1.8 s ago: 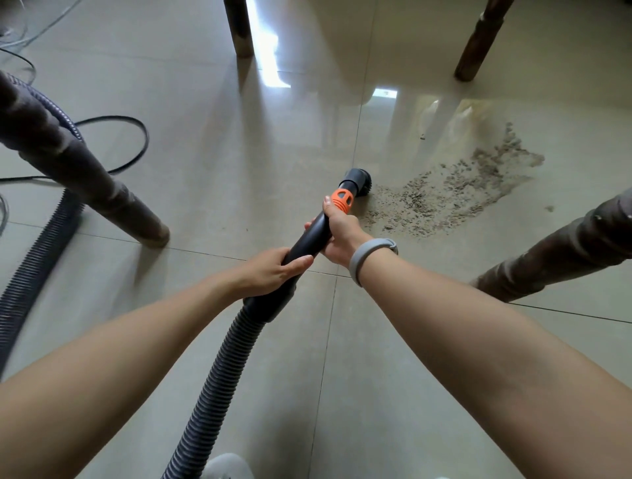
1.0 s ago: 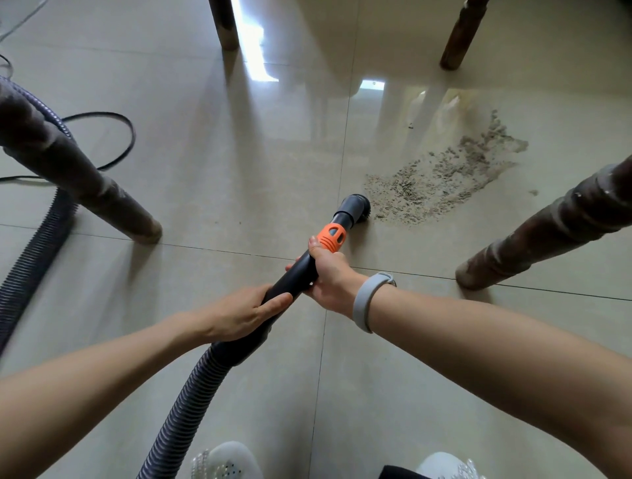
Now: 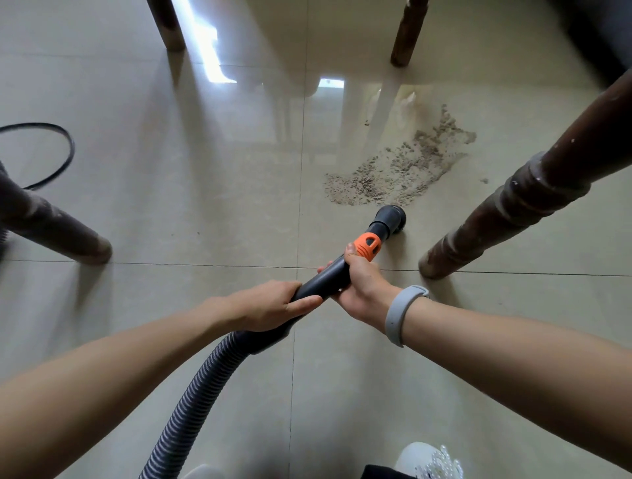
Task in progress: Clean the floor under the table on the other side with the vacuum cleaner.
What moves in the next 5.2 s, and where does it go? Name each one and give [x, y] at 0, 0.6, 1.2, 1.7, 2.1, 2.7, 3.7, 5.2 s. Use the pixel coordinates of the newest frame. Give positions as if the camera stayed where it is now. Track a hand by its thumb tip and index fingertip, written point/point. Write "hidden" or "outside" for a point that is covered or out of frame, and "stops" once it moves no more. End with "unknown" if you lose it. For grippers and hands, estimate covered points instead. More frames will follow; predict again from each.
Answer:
black vacuum hose with orange-trimmed handle and nozzle: [271, 334] [274, 315] [283, 298] [267, 303] [268, 280] [260, 282] [272, 291] [302, 192]
left hand: [319, 298]/[298, 309] [321, 282]/[302, 288] [297, 298]/[273, 305] [281, 303]/[258, 309] [283, 278]/[261, 293] [292, 239]/[278, 263] [309, 244]/[297, 268] [299, 201]/[297, 219]
right hand: [343, 247]/[343, 261] [346, 232]/[342, 246] [317, 247]/[317, 257] [297, 249]/[293, 260] [293, 227]/[293, 237] [299, 194]/[303, 211] [318, 197]/[321, 216] [306, 144]/[313, 159]

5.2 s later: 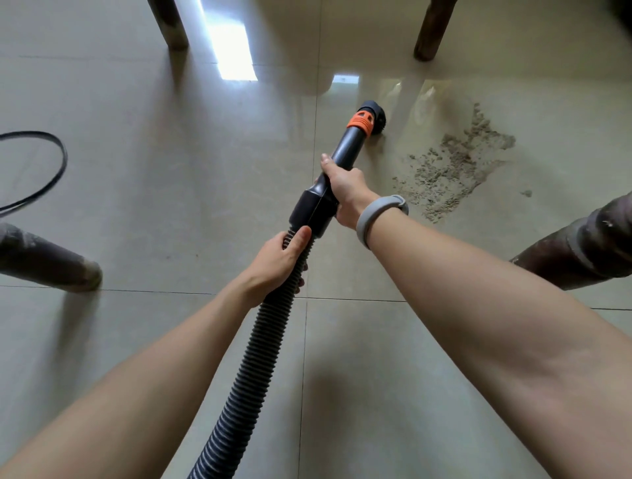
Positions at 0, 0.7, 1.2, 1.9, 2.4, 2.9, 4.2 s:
black vacuum hose with orange-trimmed handle and nozzle: [312, 212] [319, 224] [316, 236] [314, 249] [295, 274] [280, 285] [316, 291]
left hand: [309, 225]/[306, 246] [313, 236]/[306, 263] [309, 247]/[305, 277] [307, 261]/[296, 288] [297, 260]/[297, 278] [282, 275]/[277, 291] [324, 303]/[311, 304]
right hand: [318, 157]/[326, 172] [337, 169]/[349, 188] [337, 175]/[357, 195] [346, 187]/[345, 200] [323, 199]/[323, 217] [326, 204]/[326, 219] [395, 244]/[381, 256]

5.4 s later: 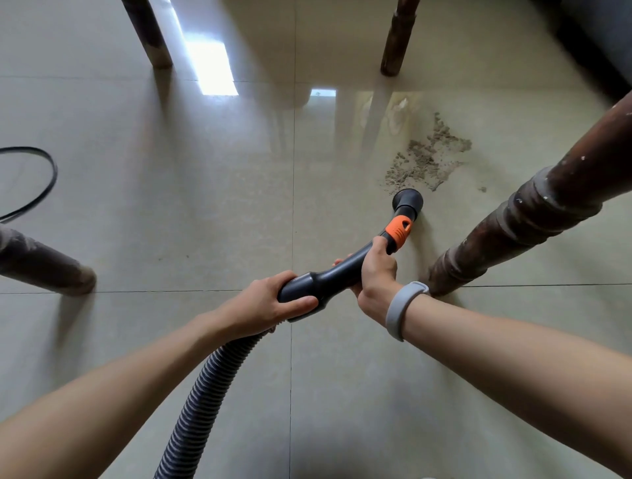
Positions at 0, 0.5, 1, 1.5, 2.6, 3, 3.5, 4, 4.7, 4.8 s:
black vacuum hose with orange-trimmed handle and nozzle: [302, 289] [296, 279] [287, 264] [307, 240] [315, 245] [319, 243] [338, 233] [335, 244] [354, 241] [354, 243]
left hand: [315, 299]/[305, 294] [307, 287]/[300, 280] [293, 253]/[279, 273] [306, 219]/[306, 255] [320, 226]/[311, 263] [324, 221]/[316, 259] [348, 212]/[336, 250] [344, 224]/[332, 261] [362, 221]/[351, 254] [362, 223]/[352, 254]
right hand: [369, 241]/[361, 252] [357, 226]/[352, 240] [330, 190]/[334, 211] [337, 171]/[333, 190] [352, 178]/[337, 198] [356, 175]/[342, 195] [377, 168]/[363, 188] [380, 181]/[364, 199] [399, 181]/[380, 198] [398, 181]/[377, 199]

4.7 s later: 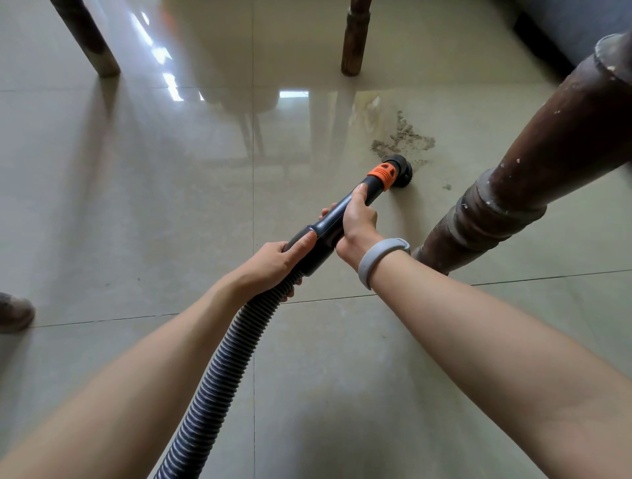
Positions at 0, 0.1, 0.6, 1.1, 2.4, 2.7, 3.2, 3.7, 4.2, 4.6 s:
black vacuum hose with orange-trimmed handle and nozzle: [312, 253] [313, 254] [308, 253] [306, 244] [310, 214] [321, 210] [328, 195] [331, 189] [312, 210] [312, 204]
left hand: [316, 232]/[308, 267] [316, 234]/[309, 267] [310, 237]/[305, 264] [303, 230]/[306, 258] [303, 211]/[302, 245] [316, 208]/[314, 242] [324, 196]/[323, 230] [325, 201]/[322, 232] [305, 212]/[287, 251] [302, 201]/[274, 240]
right hand: [355, 186]/[339, 205] [355, 185]/[336, 206] [344, 184]/[328, 205] [330, 175]/[321, 195] [330, 163]/[322, 186] [343, 162]/[338, 184] [340, 145]/[340, 168] [348, 138]/[349, 160] [348, 166]/[336, 187] [354, 167]/[343, 190]

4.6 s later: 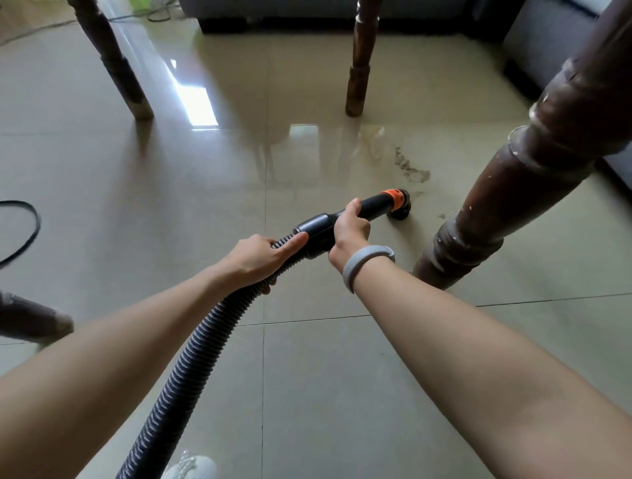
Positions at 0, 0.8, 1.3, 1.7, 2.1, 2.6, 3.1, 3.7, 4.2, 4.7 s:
black vacuum hose with orange-trimmed handle and nozzle: [316, 235] [327, 220] [329, 221] [336, 229] [329, 233] [355, 222] [364, 215] [351, 231] [340, 218] [359, 208]
left hand: [307, 233]/[283, 266] [317, 222]/[295, 250] [324, 223]/[306, 253] [330, 231]/[309, 256] [321, 233]/[303, 258] [337, 234]/[327, 251] [334, 230]/[323, 248] [323, 243]/[309, 263] [319, 231]/[304, 249] [324, 237]/[320, 263]
right hand: [353, 204]/[344, 222] [349, 188]/[351, 205] [349, 186]/[356, 205] [368, 204]/[371, 220] [364, 209]/[367, 225] [389, 199]/[385, 213] [394, 193]/[389, 205] [381, 205]/[375, 218] [352, 197]/[359, 211] [366, 190]/[379, 204]

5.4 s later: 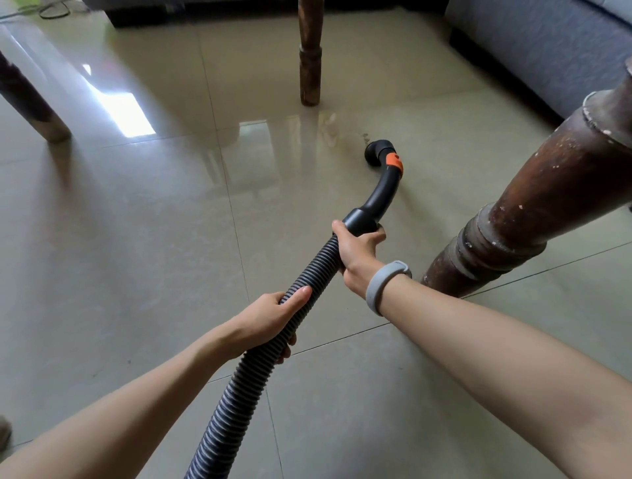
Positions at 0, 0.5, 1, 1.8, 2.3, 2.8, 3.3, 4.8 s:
black vacuum hose with orange-trimmed handle and nozzle: [355, 224] [362, 191] [363, 179] [351, 172] [377, 177] [340, 153] [342, 206] [267, 271]
left hand: [312, 286]/[300, 314] [319, 258]/[313, 283] [318, 249]/[317, 277] [303, 233]/[305, 263] [317, 245]/[314, 275] [295, 233]/[296, 262] [284, 260]/[288, 294] [243, 278]/[235, 292]
right hand: [332, 224]/[369, 226] [341, 192]/[370, 200] [343, 184]/[374, 187] [334, 177]/[356, 185] [358, 179]/[381, 192] [324, 159]/[359, 157] [314, 208]/[331, 228] [290, 253]/[286, 260]

